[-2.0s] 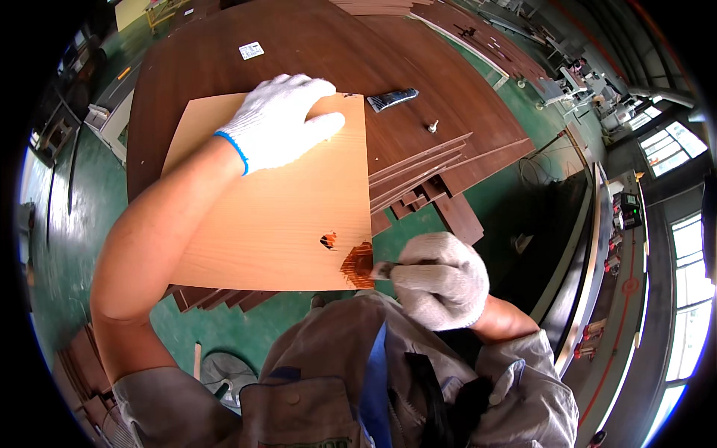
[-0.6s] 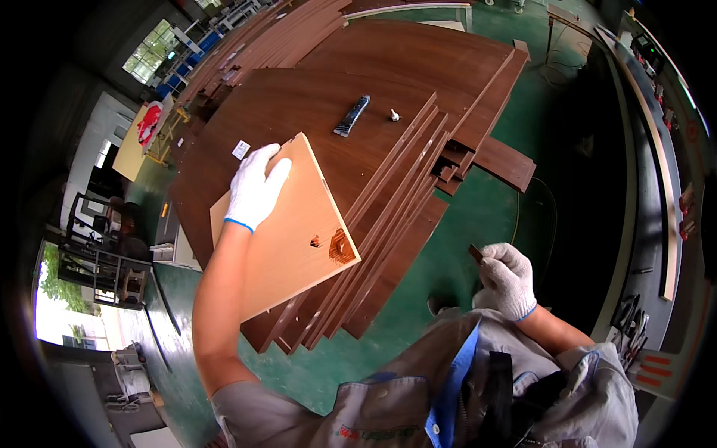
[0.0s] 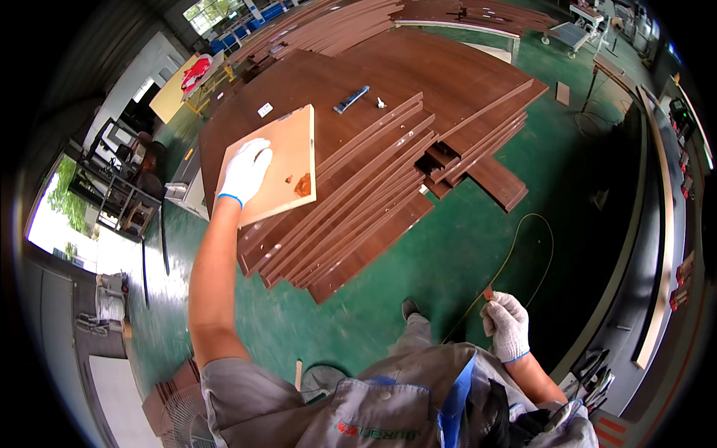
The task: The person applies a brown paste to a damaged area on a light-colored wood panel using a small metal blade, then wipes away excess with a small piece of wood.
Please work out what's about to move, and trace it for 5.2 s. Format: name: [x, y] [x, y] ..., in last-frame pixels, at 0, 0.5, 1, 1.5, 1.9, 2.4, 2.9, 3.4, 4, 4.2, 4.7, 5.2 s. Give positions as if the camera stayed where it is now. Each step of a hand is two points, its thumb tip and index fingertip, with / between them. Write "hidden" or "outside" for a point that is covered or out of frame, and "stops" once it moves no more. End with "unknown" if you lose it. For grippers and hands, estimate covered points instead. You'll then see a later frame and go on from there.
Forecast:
small metal blade: [488, 295] [481, 317] [472, 291] [446, 254] [444, 196] [376, 167] [319, 138] [312, 139] [309, 141] [310, 141] [344, 141] [391, 156]
dark paste tube: [352, 100] [352, 100] [352, 100] [360, 88] [289, 112] [289, 133] [293, 139] [293, 140] [294, 141] [294, 142] [302, 133] [356, 109]
left hand: [270, 153]/[267, 146] [265, 149]/[261, 148] [277, 132]/[273, 138] [360, 94]/[353, 93] [295, 116]/[297, 122] [288, 135]/[292, 143] [292, 144]/[296, 148] [293, 144]/[297, 148] [293, 145]/[297, 146] [294, 145]/[297, 145] [302, 135]/[305, 141] [351, 108]/[353, 103]
right hand: [490, 304]/[486, 302] [485, 326]/[480, 324] [470, 303]/[466, 290] [444, 269]/[440, 256] [445, 209]/[440, 203] [385, 176]/[378, 169] [337, 148]/[334, 138] [334, 147]/[328, 135] [334, 151]/[326, 138] [335, 153]/[325, 139] [356, 154]/[352, 152] [404, 160]/[396, 164]

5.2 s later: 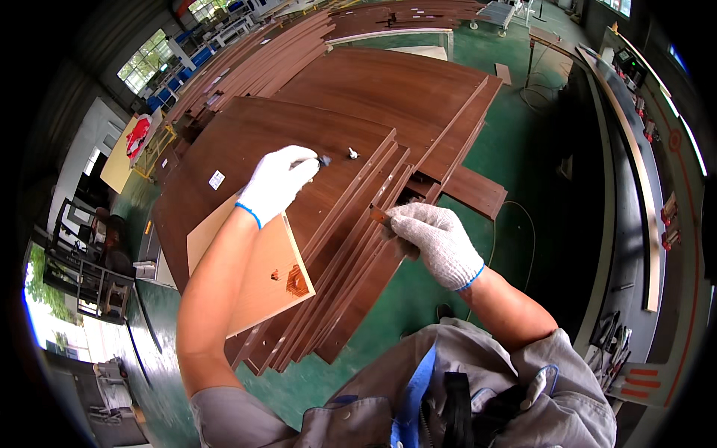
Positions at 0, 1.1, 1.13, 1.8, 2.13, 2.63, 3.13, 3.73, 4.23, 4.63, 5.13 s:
light wood panel: [249, 264] [249, 264] [249, 264] [260, 257] [266, 255] stops
small metal blade: [379, 216] [346, 239] [346, 241] [332, 270] [339, 266] [329, 272] [316, 282] [324, 280] [323, 291] [320, 288] [317, 283]
dark paste tube: [319, 162] [310, 175] stops
left hand: [314, 164]/[313, 155] [234, 286]/[231, 283] [232, 288]/[230, 284] [240, 193]/[241, 191] [242, 195]/[241, 188] stops
right hand: [395, 219]/[385, 223] [361, 244]/[352, 245] [363, 246]/[354, 244] [353, 279]/[338, 265] [365, 272]/[345, 263] [358, 278]/[337, 274] [347, 278]/[328, 280] [356, 283]/[334, 279] [362, 298]/[329, 293] [355, 303]/[327, 288] [345, 291]/[327, 285]

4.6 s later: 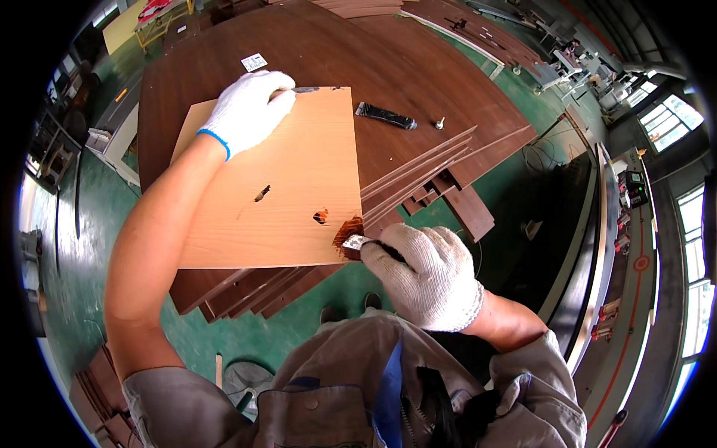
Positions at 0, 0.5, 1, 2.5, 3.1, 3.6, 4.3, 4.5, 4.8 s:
small metal blade: [355, 243] [356, 237] [364, 240] [368, 245] [378, 233] [359, 233] [360, 233] [360, 237] [361, 242]
right hand: [387, 274]/[370, 248] [383, 257]/[375, 245] [399, 258]/[385, 248] [398, 262]/[387, 246] [415, 244]/[402, 237] [397, 242]/[384, 237] [399, 239]/[383, 230] [390, 253]/[377, 243] [395, 258]/[381, 250]

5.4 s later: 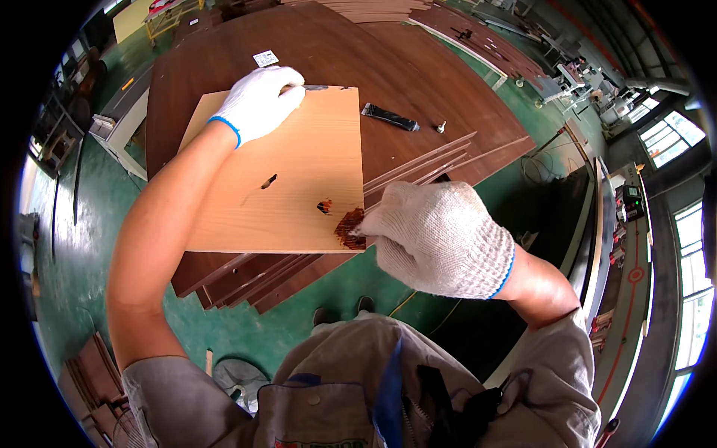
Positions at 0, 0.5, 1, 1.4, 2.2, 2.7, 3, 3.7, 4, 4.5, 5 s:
small metal blade: [356, 231] [362, 227] [364, 233] [380, 228] [361, 223] [370, 228] [372, 236] [360, 232] [368, 235] [354, 215] [365, 215]
right hand: [389, 243]/[388, 232] [400, 230]/[387, 223] [390, 254]/[381, 239] [409, 244]/[400, 233] [394, 235]/[382, 224] [406, 233]/[393, 225] [404, 226]/[390, 224] [388, 247]/[375, 235] [395, 251]/[383, 241] [391, 221]/[374, 214] [398, 229]/[383, 223]

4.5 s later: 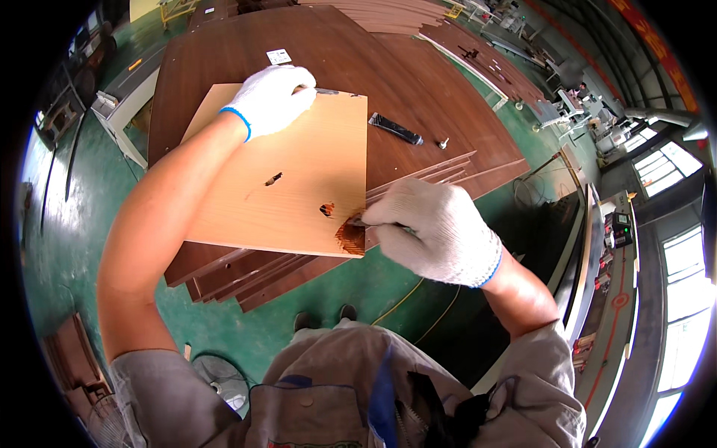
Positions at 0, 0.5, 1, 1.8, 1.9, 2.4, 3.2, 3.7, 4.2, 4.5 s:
small metal blade: [356, 221] [366, 221] [370, 237] [367, 232] [377, 234] [373, 223] [368, 239] [372, 236] [363, 234] [357, 234]
right hand: [391, 230]/[375, 221] [397, 238]/[384, 230] [394, 254]/[385, 242] [397, 239]/[386, 231] [402, 239]/[397, 231] [405, 233]/[393, 224] [398, 259]/[387, 249] [399, 246]/[392, 238] [392, 232]/[389, 228] [383, 256]/[375, 243]

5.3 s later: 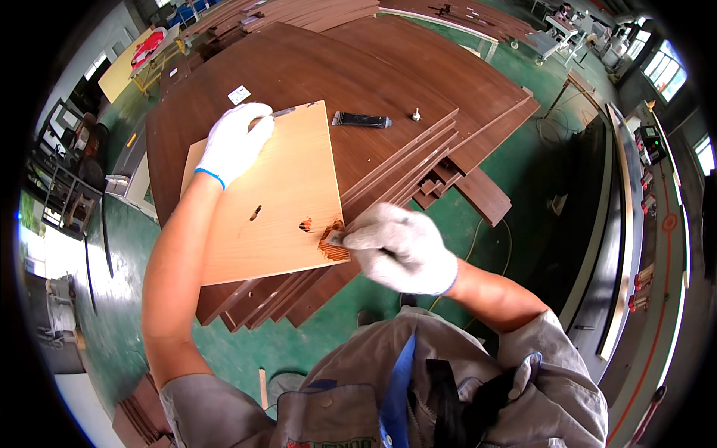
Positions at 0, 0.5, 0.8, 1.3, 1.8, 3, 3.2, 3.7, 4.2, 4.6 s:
light wood panel: [264, 196] [260, 196] [259, 198] [259, 196] [268, 196] [285, 191] [285, 192] [289, 190] [277, 195] [280, 195]
small metal blade: [335, 239] [356, 249] [375, 236] [334, 239] [342, 217] [338, 226] [344, 225] [357, 225] [351, 239] [366, 231]
right hand: [365, 254]/[353, 245] [375, 263]/[367, 256] [399, 246]/[378, 243] [353, 262]/[349, 249] [374, 227]/[359, 211] [353, 222]/[360, 217] [359, 228]/[365, 223] [382, 240]/[371, 228] [387, 249]/[368, 239] [395, 239]/[377, 230]

